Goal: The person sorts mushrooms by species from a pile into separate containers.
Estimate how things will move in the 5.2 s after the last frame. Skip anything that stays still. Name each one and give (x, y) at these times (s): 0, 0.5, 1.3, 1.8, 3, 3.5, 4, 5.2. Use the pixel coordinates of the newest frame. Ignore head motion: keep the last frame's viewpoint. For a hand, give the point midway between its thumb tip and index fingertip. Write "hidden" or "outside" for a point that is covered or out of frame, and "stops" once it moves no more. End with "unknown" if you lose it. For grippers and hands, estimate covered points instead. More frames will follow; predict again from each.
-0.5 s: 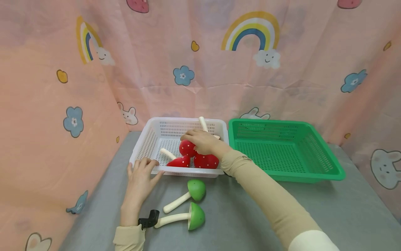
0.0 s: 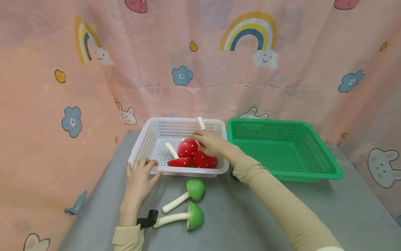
green mushroom with curved white stem: (188, 217) (188, 217) (188, 217) (188, 217) (188, 217) (189, 217) (199, 214) (261, 169)
left hand: (167, 169) (167, 169) (177, 172) (189, 189) (187, 217) (187, 217) (197, 213) (255, 169)
right hand: (200, 145) (211, 145) (241, 152) (278, 159) (314, 173) (312, 175) stops

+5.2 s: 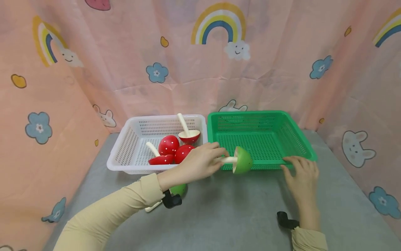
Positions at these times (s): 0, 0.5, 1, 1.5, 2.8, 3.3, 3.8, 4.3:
green mushroom with curved white stem: (236, 160) (248, 149) (253, 144) (252, 155) stops
left hand: (231, 161) (243, 148) (249, 146) (249, 155) (250, 145) (237, 150) (217, 162) (191, 179)

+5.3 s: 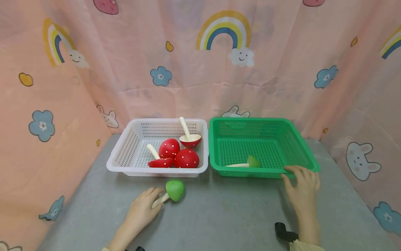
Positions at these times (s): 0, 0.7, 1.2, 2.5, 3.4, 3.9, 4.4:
green mushroom with straight white stem: (169, 195) (175, 194) (184, 194) (238, 163) (248, 146) (245, 148) hidden
left hand: (169, 197) (169, 199) (179, 199) (231, 167) (241, 152) (240, 152) unknown

